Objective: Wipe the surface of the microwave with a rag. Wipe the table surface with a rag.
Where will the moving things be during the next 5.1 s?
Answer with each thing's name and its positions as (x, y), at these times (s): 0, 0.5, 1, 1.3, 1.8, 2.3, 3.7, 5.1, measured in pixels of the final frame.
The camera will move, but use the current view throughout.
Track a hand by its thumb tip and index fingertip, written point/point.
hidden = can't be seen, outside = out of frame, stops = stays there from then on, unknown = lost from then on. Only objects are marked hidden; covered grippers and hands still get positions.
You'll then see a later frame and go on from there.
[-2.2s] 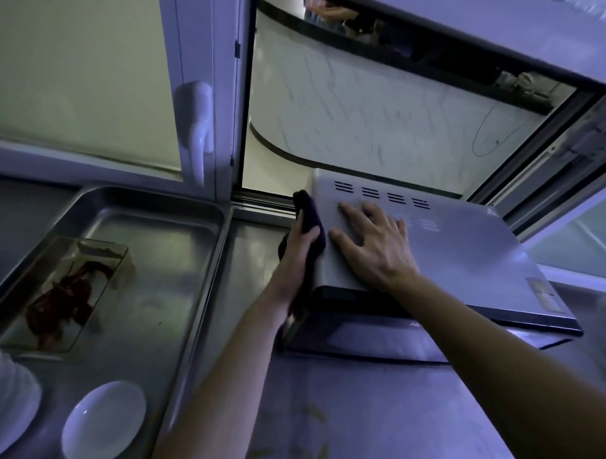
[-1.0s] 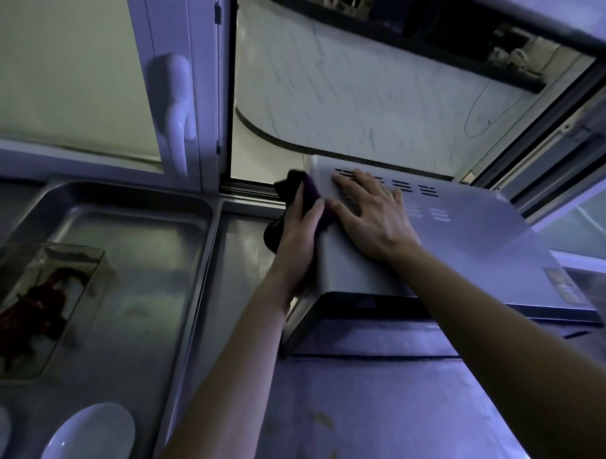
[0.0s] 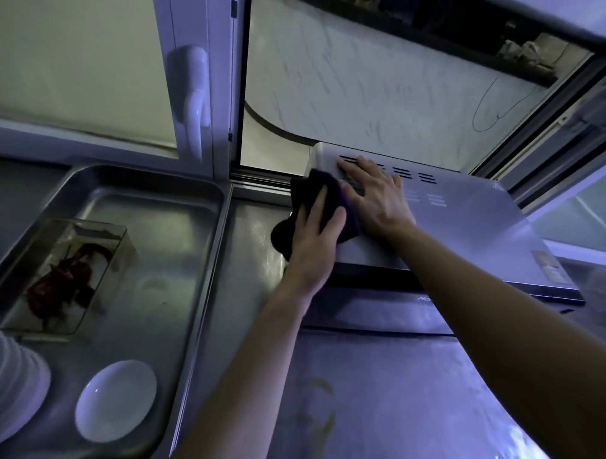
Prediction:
dark purple rag: (314, 210) (317, 225) (293, 260) (287, 213) (297, 195) (311, 165) outside (379, 447)
left hand: (335, 210)/(321, 183) (340, 233)/(322, 203) (311, 262)/(299, 247) (302, 216)/(309, 222) (302, 186)/(317, 200) (327, 172)/(319, 164) outside outside/(190, 394)
right hand: (341, 181)/(342, 160) (338, 181)/(343, 160) (337, 181)/(342, 162) (337, 181)/(342, 161) (337, 182)/(342, 159) (349, 181)/(342, 160) (371, 431)/(354, 405) (343, 454)/(349, 401)

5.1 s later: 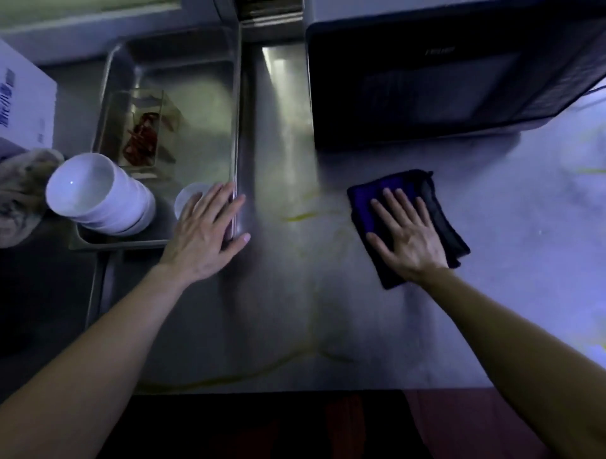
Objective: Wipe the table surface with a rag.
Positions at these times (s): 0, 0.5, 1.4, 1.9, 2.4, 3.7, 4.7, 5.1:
dark purple rag: (405, 225) (300, 220) (420, 216) (432, 253) (373, 283) (430, 318) (282, 337) (160, 305)
left hand: (247, 234)/(240, 195) (244, 233)/(242, 198) (242, 230)/(234, 192) (242, 228)/(234, 190) (240, 237)/(229, 194) (236, 313)/(229, 257) (83, 320)/(82, 294) (80, 322)/(80, 295)
right hand: (371, 232)/(378, 198) (265, 223)/(276, 191) (384, 207)/(415, 184) (392, 240)/(435, 223) (339, 287)/(361, 246) (390, 306)/(420, 275) (253, 336)/(268, 297) (131, 324)/(135, 283)

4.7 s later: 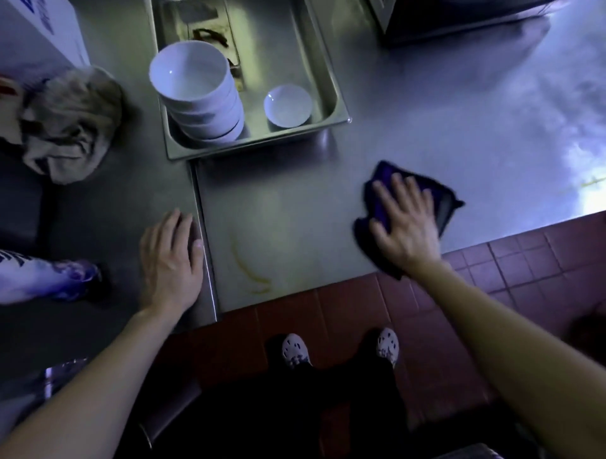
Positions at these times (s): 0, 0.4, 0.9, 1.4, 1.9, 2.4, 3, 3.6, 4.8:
dark purple rag: (404, 213) (271, 211) (250, 210) (253, 230) (259, 254) (255, 255) (245, 222) (265, 205) (358, 79)
left hand: (196, 237)/(183, 214) (193, 239)/(183, 214) (191, 239)/(182, 213) (190, 239)/(183, 213) (189, 240)/(182, 212) (190, 240)/(183, 212) (190, 241)/(183, 214) (190, 241)/(185, 215) (340, 191)/(329, 171)
right hand: (371, 222)/(380, 182) (247, 233)/(237, 194) (221, 231)/(216, 193) (220, 250)/(219, 212) (223, 269)/(224, 232) (218, 277)/(216, 239) (219, 240)/(210, 206) (240, 222)/(235, 190) (336, 88)/(332, 63)

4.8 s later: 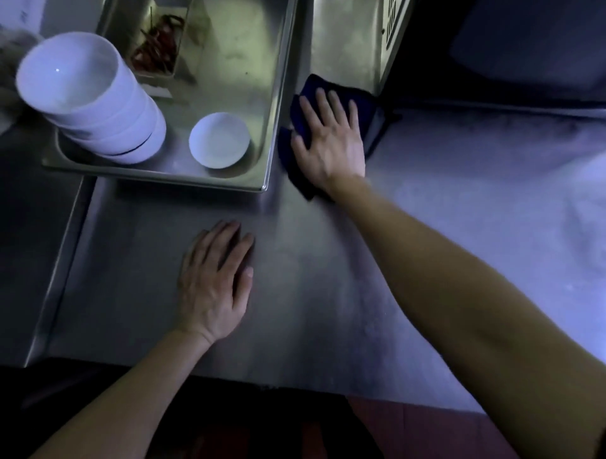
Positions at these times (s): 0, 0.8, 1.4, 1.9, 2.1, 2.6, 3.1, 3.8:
dark purple rag: (329, 131) (325, 255) (332, 215) (339, 208) (426, 289) (388, 352) (392, 340) outside
left hand: (246, 261)/(245, 232) (247, 262)/(246, 231) (248, 260)/(246, 231) (248, 260)/(247, 230) (248, 260)/(246, 229) (250, 261)/(246, 230) (319, 276)/(314, 246) (481, 388)/(479, 261)
right hand: (293, 135)/(306, 100) (270, 292)/(285, 232) (291, 226)/(296, 183) (290, 206)/(313, 167) (379, 284)/(394, 241) (337, 352)/(357, 300) (333, 345)/(367, 292) (571, 377)/(590, 320)

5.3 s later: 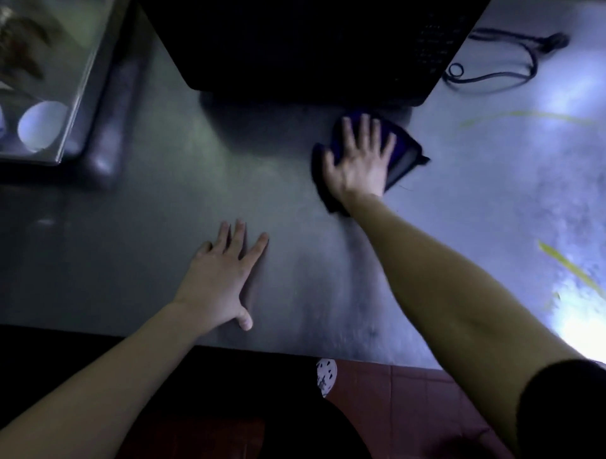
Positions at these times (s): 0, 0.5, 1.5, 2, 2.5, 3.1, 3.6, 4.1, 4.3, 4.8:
dark purple rag: (367, 159) (425, 163) (349, 239) (263, 299) (381, 223) (329, 159) (422, 188) (382, 261) (488, 289) (573, 339)
left hand: (258, 329)/(269, 225) (261, 328)/(268, 224) (259, 337)/(270, 227) (188, 313)/(204, 220) (194, 296)/(204, 191) (190, 295)/(202, 195) (191, 296)/(202, 192) (187, 297)/(198, 192) (204, 287)/(219, 212) (428, 310)/(436, 205)
right hand: (327, 150)/(351, 122) (385, 151)/(408, 127) (310, 237)/(321, 202) (219, 291)/(248, 256) (340, 199)/(375, 183) (283, 158)/(301, 126) (383, 182)/(401, 151) (344, 260)/(356, 222) (438, 268)/(476, 247) (526, 328)/(553, 296)

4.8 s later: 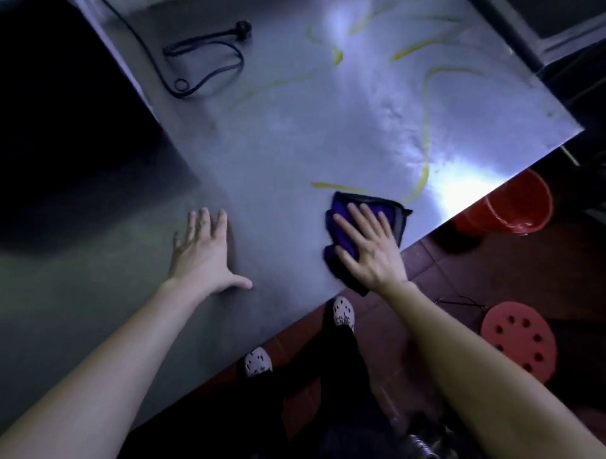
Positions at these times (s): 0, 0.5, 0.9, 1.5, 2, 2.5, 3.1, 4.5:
dark purple rag: (365, 235) (315, 218) (301, 163) (261, 159) (240, 140) (267, 115) (266, 114) (288, 123)
small black ring band: (181, 84) (181, 84) (181, 84) (181, 84) (181, 84) (181, 80) (187, 83) outside
left hand: (259, 286)/(216, 204) (288, 266)/(224, 201) (289, 263)/(228, 198) (268, 238)/(230, 203) (221, 224)/(164, 166) (190, 78)/(190, 82) (187, 79)/(184, 84) (202, 90)/(193, 80)
right hand: (338, 247)/(341, 213) (314, 248)/(287, 229) (279, 186)/(270, 148) (248, 185)/(230, 147) (226, 162)/(207, 126) (243, 131)/(240, 97) (242, 132)/(240, 97) (256, 147)/(264, 108)

